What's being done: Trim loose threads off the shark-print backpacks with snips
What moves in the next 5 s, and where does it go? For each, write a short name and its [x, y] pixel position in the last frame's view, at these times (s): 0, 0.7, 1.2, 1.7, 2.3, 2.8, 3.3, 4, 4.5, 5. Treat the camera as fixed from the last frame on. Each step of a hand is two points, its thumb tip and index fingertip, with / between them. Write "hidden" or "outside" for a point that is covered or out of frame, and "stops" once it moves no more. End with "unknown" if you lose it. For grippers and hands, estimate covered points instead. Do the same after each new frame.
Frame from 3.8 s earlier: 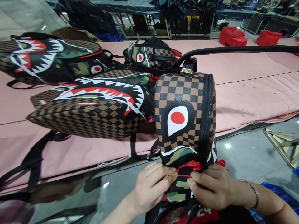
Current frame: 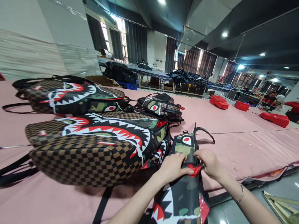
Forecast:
checkered shark-print backpack: [182, 184] [187, 183] [194, 193] [195, 202] [194, 192] [189, 193] [188, 195] [189, 199] [177, 207] [185, 189]
thread snips: [201, 167] [206, 180] [213, 207] [213, 215] outside outside outside [198, 211] [190, 201] hidden
left hand: [193, 171]/[184, 163] [198, 188]/[186, 175] [198, 198]/[194, 217] outside [186, 212]/[188, 205] [183, 210]/[184, 221] [181, 210]/[183, 218] [179, 208]/[182, 215] [156, 208]/[159, 183] outside
right hand: [202, 156]/[197, 154] [199, 170]/[192, 172] [204, 190]/[198, 189] outside [210, 208]/[207, 220] [205, 210]/[205, 222] [205, 209]/[200, 210] [201, 206]/[197, 211] [192, 190]/[183, 188] [197, 149]/[196, 151]

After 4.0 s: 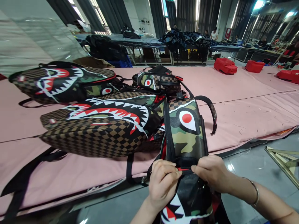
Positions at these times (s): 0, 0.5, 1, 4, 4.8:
checkered shark-print backpack: [186, 165] [176, 171] [186, 155] [214, 126] [199, 156]
thread snips: [196, 173] [188, 166] hidden [281, 135] [245, 110]
left hand: [177, 172]/[180, 178] [154, 174]/[156, 154] [164, 205]/[162, 184] [162, 163]/[179, 157] [201, 195]/[202, 201]
right hand: [197, 171]/[194, 173] [190, 157]/[181, 156] [195, 120]/[195, 121] [269, 126]/[276, 136] [231, 110]/[238, 118]

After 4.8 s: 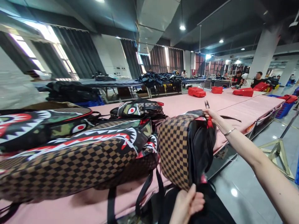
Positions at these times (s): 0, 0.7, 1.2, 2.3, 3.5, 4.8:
checkered shark-print backpack: [186, 149] [181, 158] [184, 156] [193, 150] stops
thread snips: [207, 108] [210, 144] [213, 175] [224, 167] [232, 160] [233, 163]
left hand: [196, 182]/[199, 192] [170, 207]/[172, 201] [169, 181]/[171, 176] [185, 178]/[184, 179] [199, 181]/[198, 170] [185, 160]/[187, 159]
right hand: [200, 111]/[205, 113] [196, 169]/[195, 171] [211, 174]/[205, 170] [217, 163]/[216, 163] [229, 157]/[228, 159] [227, 161]/[226, 160]

